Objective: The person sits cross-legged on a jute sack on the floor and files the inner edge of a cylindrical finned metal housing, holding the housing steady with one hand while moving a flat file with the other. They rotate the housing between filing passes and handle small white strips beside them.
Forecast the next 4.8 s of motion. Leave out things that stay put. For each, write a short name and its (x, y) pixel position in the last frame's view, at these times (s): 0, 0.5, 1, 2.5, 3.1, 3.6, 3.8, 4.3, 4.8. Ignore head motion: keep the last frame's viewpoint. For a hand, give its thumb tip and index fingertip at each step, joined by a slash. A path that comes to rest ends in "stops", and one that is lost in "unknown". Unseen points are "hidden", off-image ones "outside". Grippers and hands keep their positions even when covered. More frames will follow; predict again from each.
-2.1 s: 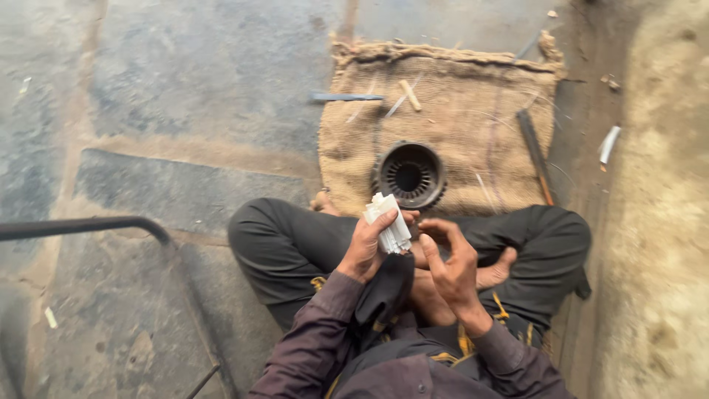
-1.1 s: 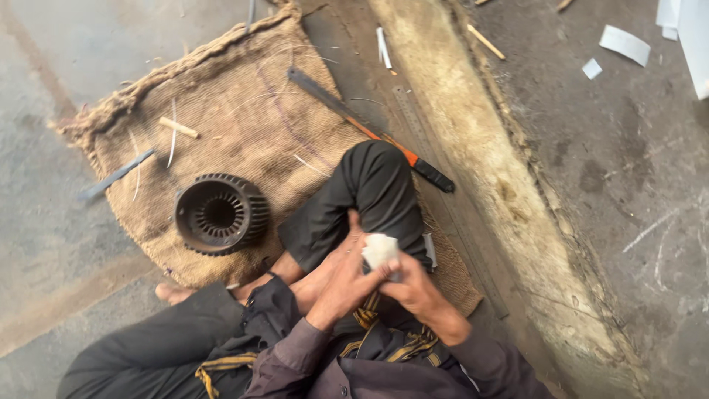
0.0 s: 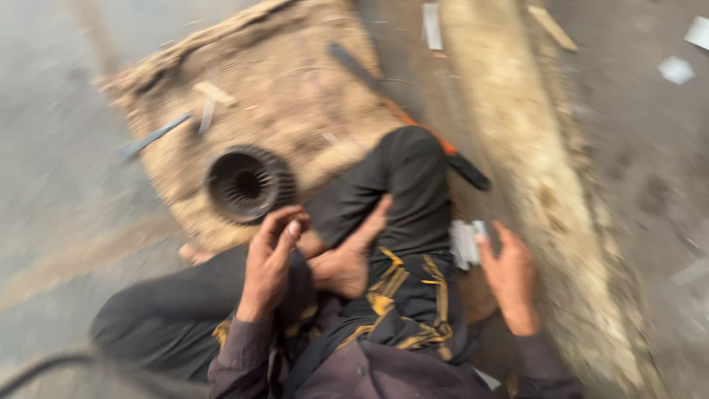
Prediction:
cylindrical finned metal housing: (249, 184) (249, 184) (249, 184) (337, 77) (321, 94) (318, 105) (318, 108) (262, 145) (239, 139)
left hand: (296, 226)/(300, 211) (202, 218)/(195, 207) (196, 181)/(218, 163) (309, 121)/(300, 99) (309, 127)/(291, 126) (315, 135)/(292, 141) (316, 139)/(291, 141) (238, 148)/(219, 131) (199, 121)/(193, 114)
right hand: (479, 235)/(496, 220) (372, 112)/(382, 90) (244, 155)/(244, 139) (364, 20)/(362, 28) (343, 34)/(341, 55) (328, 49)/(327, 63) (330, 55)/(329, 67) (274, 159)/(261, 145) (463, 168)/(465, 141)

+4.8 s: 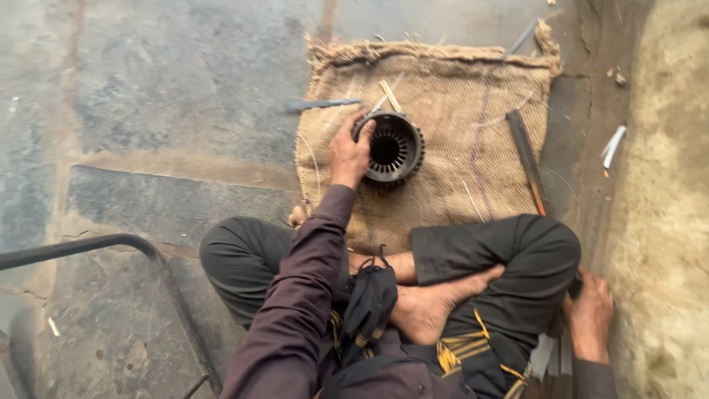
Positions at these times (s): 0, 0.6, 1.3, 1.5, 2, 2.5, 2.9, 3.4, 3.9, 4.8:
cylindrical finned metal housing: (389, 149) (413, 165) (416, 163) (416, 165) (415, 166) stops
long orange blade with black handle: (537, 197) (537, 197) (633, 209) (611, 241) (489, 306) (465, 301) (452, 302) (438, 310) (426, 304) (448, 317)
left hand: (372, 119)/(365, 109) (418, 142)/(423, 125) (419, 123)/(423, 122) (417, 128)/(423, 127) (415, 130)/(422, 129) (415, 132)/(422, 130) (415, 133)/(422, 131) (415, 134)/(421, 131) (410, 132)/(417, 129) (410, 130)/(416, 128)
right hand: (563, 280)/(579, 258) (554, 279)/(576, 261) (623, 288)/(615, 288) (651, 368)/(659, 337) (569, 385)/(575, 353) (508, 398)/(511, 365) outside outside outside outside

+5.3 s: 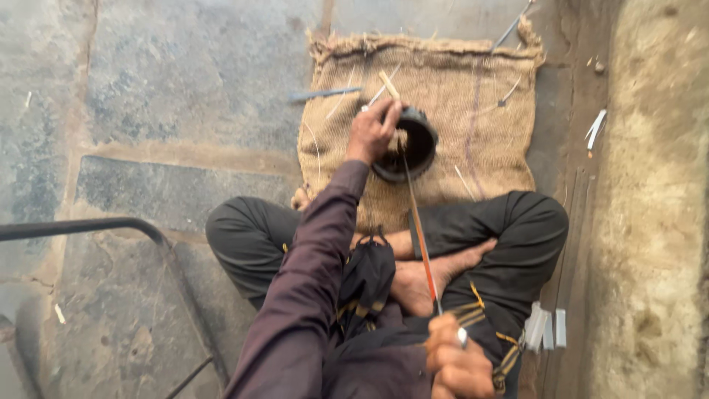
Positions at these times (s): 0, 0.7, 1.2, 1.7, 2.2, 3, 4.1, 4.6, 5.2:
long orange blade with black handle: (423, 246) (431, 224) (447, 236) (439, 233) (441, 234) (439, 233) (430, 244) (432, 231) (446, 215)
left hand: (396, 105)/(404, 109) (422, 133)/(419, 131) (413, 121)/(413, 115) (415, 124)/(414, 118) (414, 123)/(414, 119) (407, 117)/(414, 115) stops
right hand: (425, 393)/(447, 380) (458, 304)/(472, 317) (514, 356)/(502, 354) (501, 369)/(495, 359) (504, 369)/(496, 361) (484, 325)/(481, 335) (460, 359)/(465, 344) (457, 342)/(464, 340) (553, 307)/(509, 313)

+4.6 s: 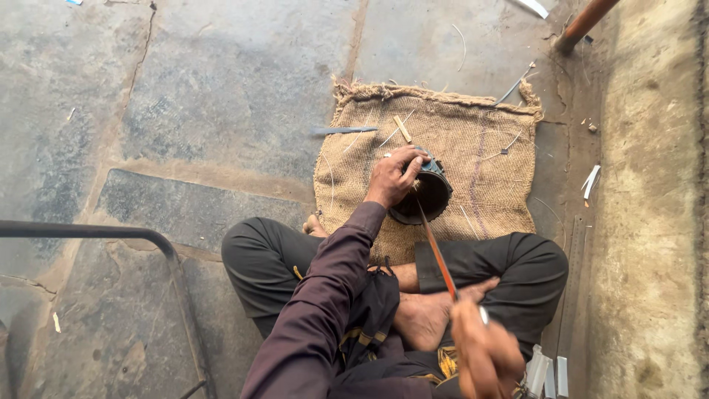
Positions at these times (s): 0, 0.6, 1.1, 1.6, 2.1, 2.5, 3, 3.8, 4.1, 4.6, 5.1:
long orange blade with black handle: (440, 260) (454, 247) (434, 262) (435, 266) (435, 257) (445, 237) (439, 218) (451, 234) (465, 253) (468, 270) (452, 271)
left hand: (420, 160)/(426, 160) (418, 156)/(423, 155) (421, 152)/(423, 151) (426, 161)/(424, 158) (426, 162)/(425, 160) (424, 152)/(424, 154) (415, 134)/(416, 140) (423, 147)/(426, 149) (421, 145)/(424, 148) (422, 144)/(424, 147) (424, 152)/(426, 154)
right hand: (462, 370)/(469, 370) (555, 340)/(513, 347) (473, 374)/(453, 365) (473, 354)/(460, 358) (478, 334)/(454, 338) (521, 295)/(492, 308) (514, 273)/(485, 287) (578, 326)/(525, 335) outside/(558, 395) outside (483, 389)/outside

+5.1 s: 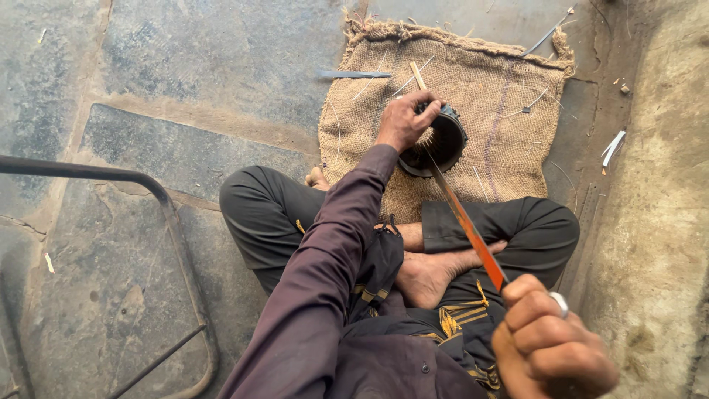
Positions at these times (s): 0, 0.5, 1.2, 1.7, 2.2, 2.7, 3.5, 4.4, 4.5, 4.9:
long orange blade with black handle: (471, 232) (454, 208) (447, 206) (445, 242) (451, 253) (458, 254) (456, 249) (465, 257) stops
left hand: (440, 103)/(442, 106) (445, 113)/(444, 112) (443, 116)/(443, 113) (447, 125)/(446, 123) (448, 122)/(446, 118) (441, 119)/(446, 120) (444, 119)/(451, 119) (438, 123)/(447, 125) stops
right hand: (496, 351)/(528, 364) (532, 317)/(493, 301) (473, 289)/(462, 286) (451, 315)/(462, 266) (462, 326)/(470, 277) (474, 327)/(482, 278) (472, 314)/(473, 269) (484, 331)/(484, 288) (485, 339)/(489, 296) (485, 345)/(495, 300)

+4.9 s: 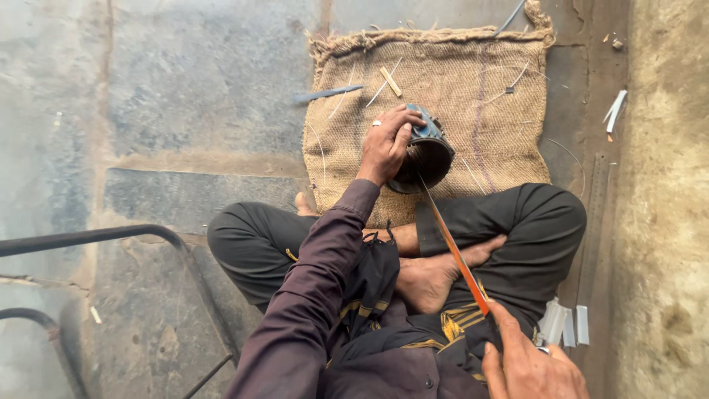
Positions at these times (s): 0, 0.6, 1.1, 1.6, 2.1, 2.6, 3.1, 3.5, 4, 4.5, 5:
long orange blade with black handle: (461, 262) (466, 259) (450, 251) (447, 242) (448, 249) (467, 264) (454, 244) (466, 258) (453, 243) (460, 258) (462, 268)
left hand: (407, 126)/(419, 125) (416, 136)/(424, 135) (423, 139)/(432, 137) (422, 131)/(431, 132) (412, 120)/(423, 120) (414, 123)/(425, 123) (420, 130)/(431, 128) (420, 127)/(430, 126) (420, 128)/(429, 127) (424, 131)/(432, 130) (425, 134)/(435, 132)
right hand: (491, 349)/(494, 301) (501, 339)/(497, 294) (463, 301)/(464, 251) (435, 247)/(439, 198) (445, 245)/(440, 195) (468, 265)/(455, 211) (443, 224)/(435, 182) (467, 261)/(453, 210) (436, 222)/(433, 182) (451, 240)/(439, 197) (451, 259)/(444, 210)

